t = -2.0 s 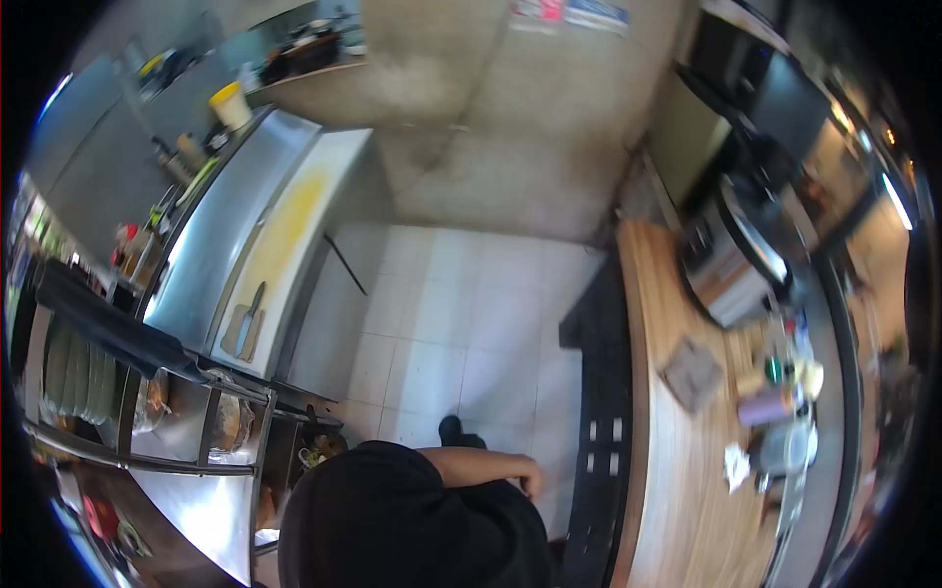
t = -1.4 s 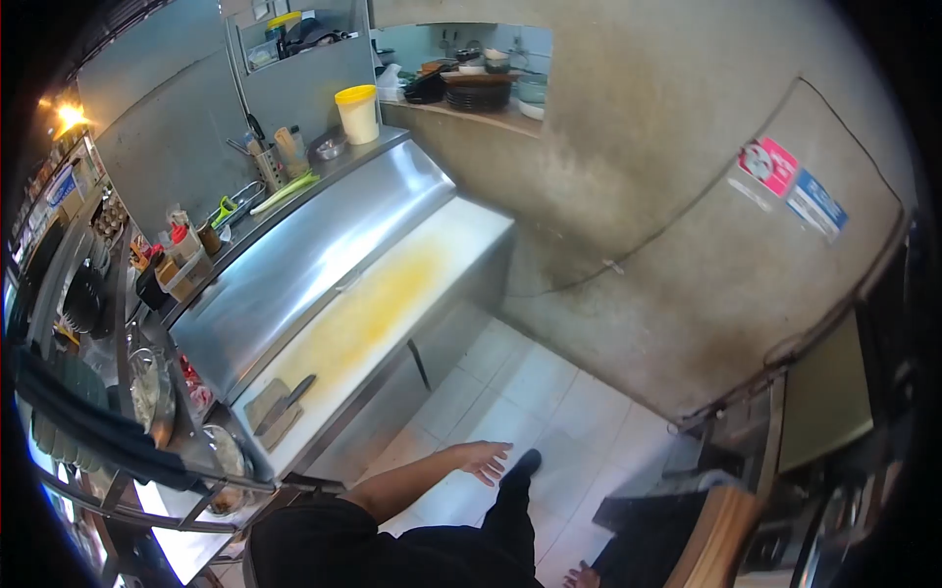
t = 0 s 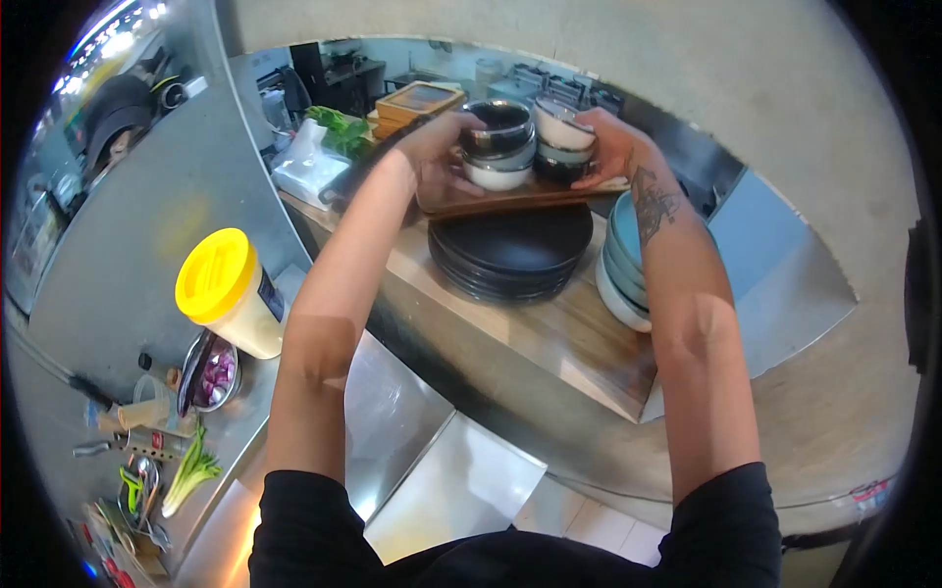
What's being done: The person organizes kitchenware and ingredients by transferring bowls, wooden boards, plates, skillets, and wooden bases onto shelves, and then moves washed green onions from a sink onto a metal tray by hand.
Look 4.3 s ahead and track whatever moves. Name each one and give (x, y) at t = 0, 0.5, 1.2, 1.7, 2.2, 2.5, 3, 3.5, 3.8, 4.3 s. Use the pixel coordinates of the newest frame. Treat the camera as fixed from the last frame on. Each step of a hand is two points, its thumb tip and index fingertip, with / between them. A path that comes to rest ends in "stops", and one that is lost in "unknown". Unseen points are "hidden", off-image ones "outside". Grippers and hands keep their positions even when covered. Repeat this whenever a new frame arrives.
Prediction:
stack of small bowls with black top bowl: (497, 144) (493, 143) (377, 293) outside hidden hidden hidden hidden hidden hidden
stack of small teal and black bowls: (564, 144) (561, 137) (536, 239) outside hidden hidden hidden hidden hidden hidden
small white bowl: (564, 123) (561, 119) (531, 206) outside hidden hidden hidden hidden hidden hidden
left hand: (482, 123)/(481, 141) (469, 141)/(483, 135) (326, 303)/(368, 273) outside unknown
right hand: (573, 118)/(567, 136) (578, 124)/(563, 125) (575, 236)/(527, 204) outside unknown

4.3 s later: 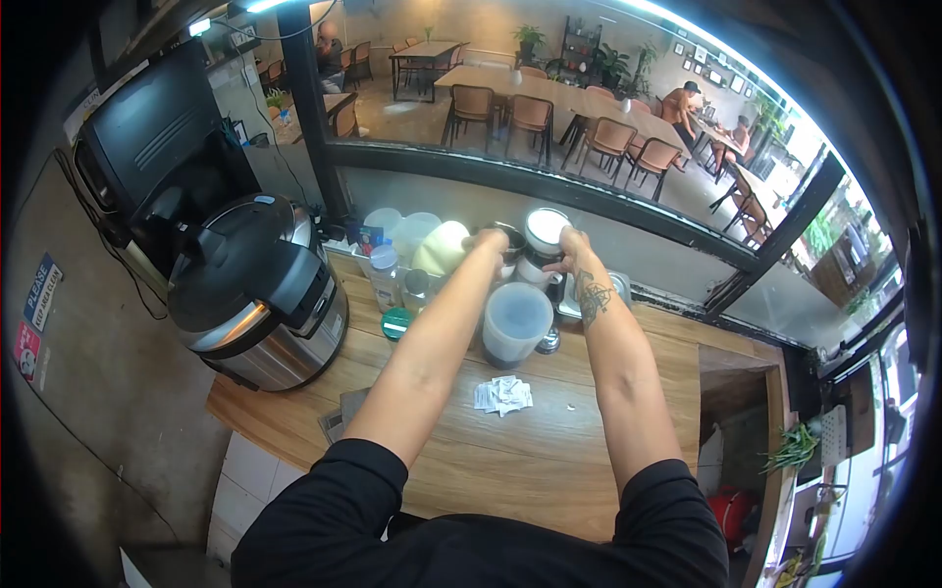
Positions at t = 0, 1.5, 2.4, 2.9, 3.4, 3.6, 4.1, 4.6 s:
stack of small teal and black bowls: (545, 240) (546, 237) (553, 242) (557, 246) (556, 247) (558, 244) (555, 255) (555, 255)
small white bowl: (548, 226) (545, 219) (504, 229) stops
left hand: (500, 235)/(482, 244) (530, 244)/(531, 227) (500, 250)/(503, 224) (471, 259)/(467, 225) (450, 274)/(447, 242) (447, 271)/(443, 238) (231, 290)/(307, 185) (298, 551)/(360, 553)
right hand: (562, 226)/(563, 232) (569, 214)/(567, 217) (559, 240)/(575, 239) (584, 226)/(580, 241) (567, 256)/(567, 263) (567, 240)/(568, 254) (705, 266)/(689, 231) unknown

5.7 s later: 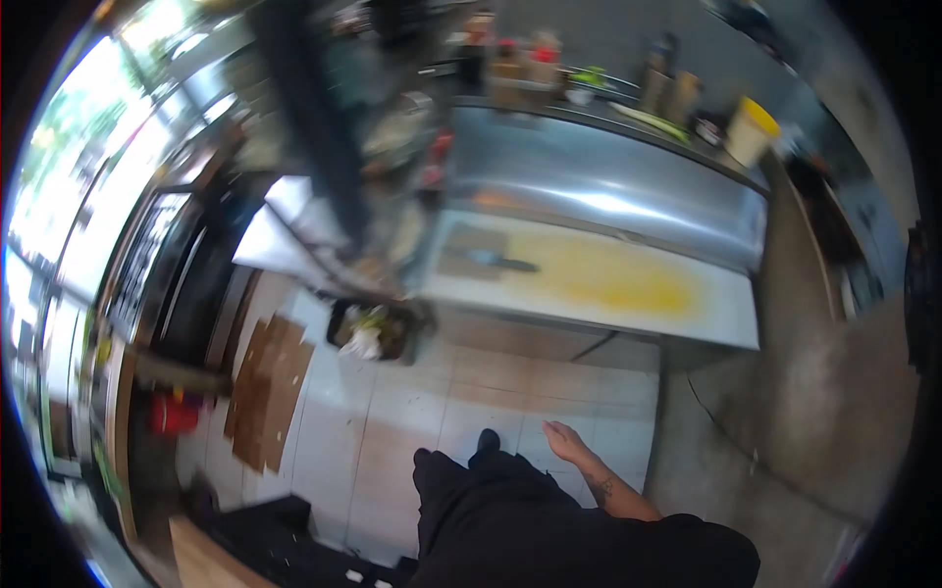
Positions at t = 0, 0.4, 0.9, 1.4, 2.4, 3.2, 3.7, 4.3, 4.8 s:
stack of wooden boards: hidden (847, 221) (847, 221) (851, 223) (678, 355) hidden hidden hidden hidden
left hand: (388, 508)/(400, 510) (463, 382)/(464, 389) (806, 175)/(800, 185) (830, 190)/(826, 190) (597, 407)/(588, 406) unknown
right hand: (544, 424)/(546, 426) (625, 376)/(626, 376) (775, 319)/(770, 316) (768, 343)/(761, 346) (761, 296)/(755, 254) unknown

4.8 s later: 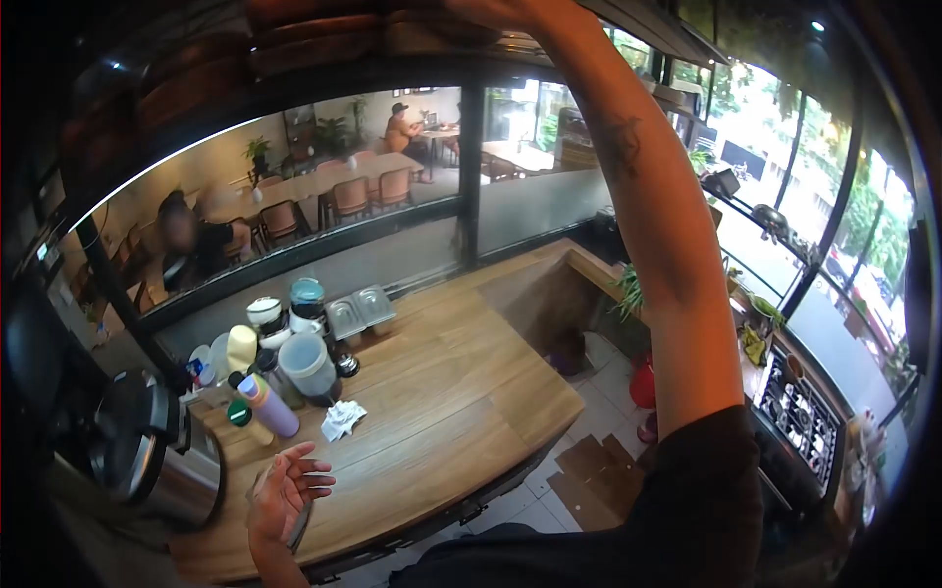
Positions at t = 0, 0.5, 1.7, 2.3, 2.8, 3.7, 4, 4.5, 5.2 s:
left hand: (276, 455)/(309, 448) (333, 519)/(367, 520) unknown
right hand: outside (328, 258)/(357, 179) unknown

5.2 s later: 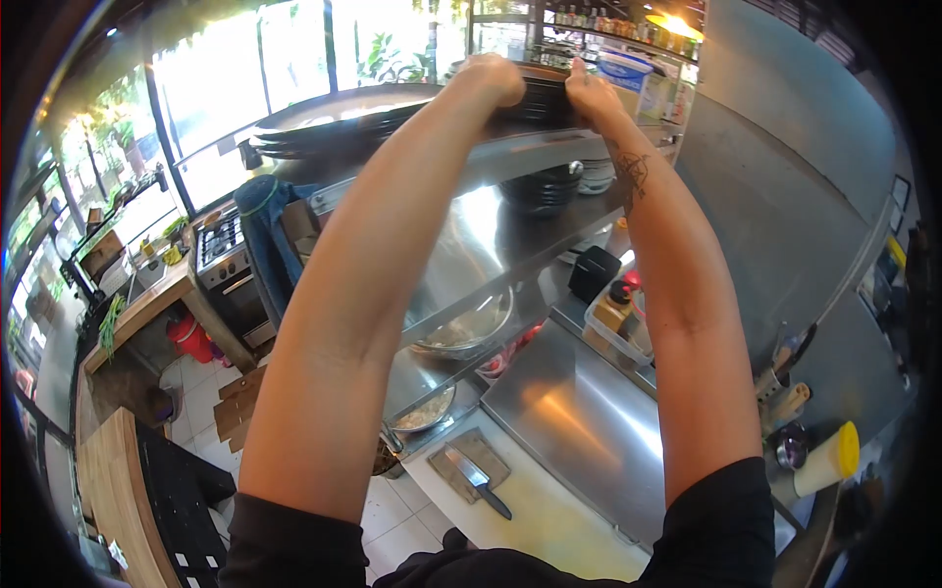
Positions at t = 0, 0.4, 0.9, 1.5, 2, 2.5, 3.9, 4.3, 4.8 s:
stack of glossy black-rimmed plates: hidden hidden hidden hidden (833, 546) (516, 62) (333, 77) (337, 82) (340, 89)
left hand: (506, 85)/(496, 87) (621, 106)/(613, 99) unknown
right hand: (579, 62)/(577, 91) (747, 393)/(715, 384) unknown

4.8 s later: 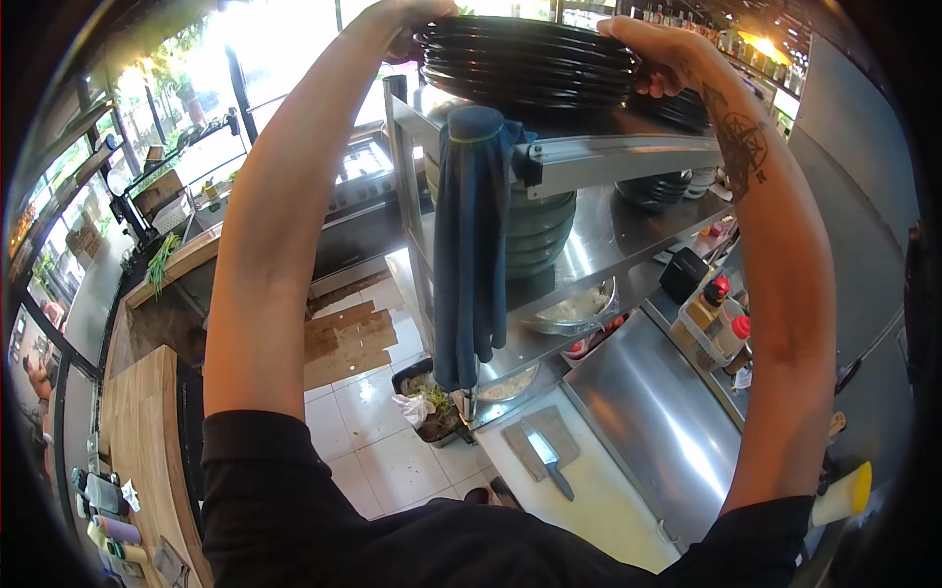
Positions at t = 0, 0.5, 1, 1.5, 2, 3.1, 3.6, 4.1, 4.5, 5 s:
stack of glossy black-rimmed plates: (527, 49) (546, 57) stops
stack of large teal bowls: hidden hidden hidden hidden hidden hidden hidden (773, 452) (660, 257) (649, 228)
left hand: (449, 30)/(440, 38) (441, 89)/(424, 61) outside/(774, 586) unknown
right hand: (607, 35)/(622, 68) (765, 394)/(763, 370) unknown

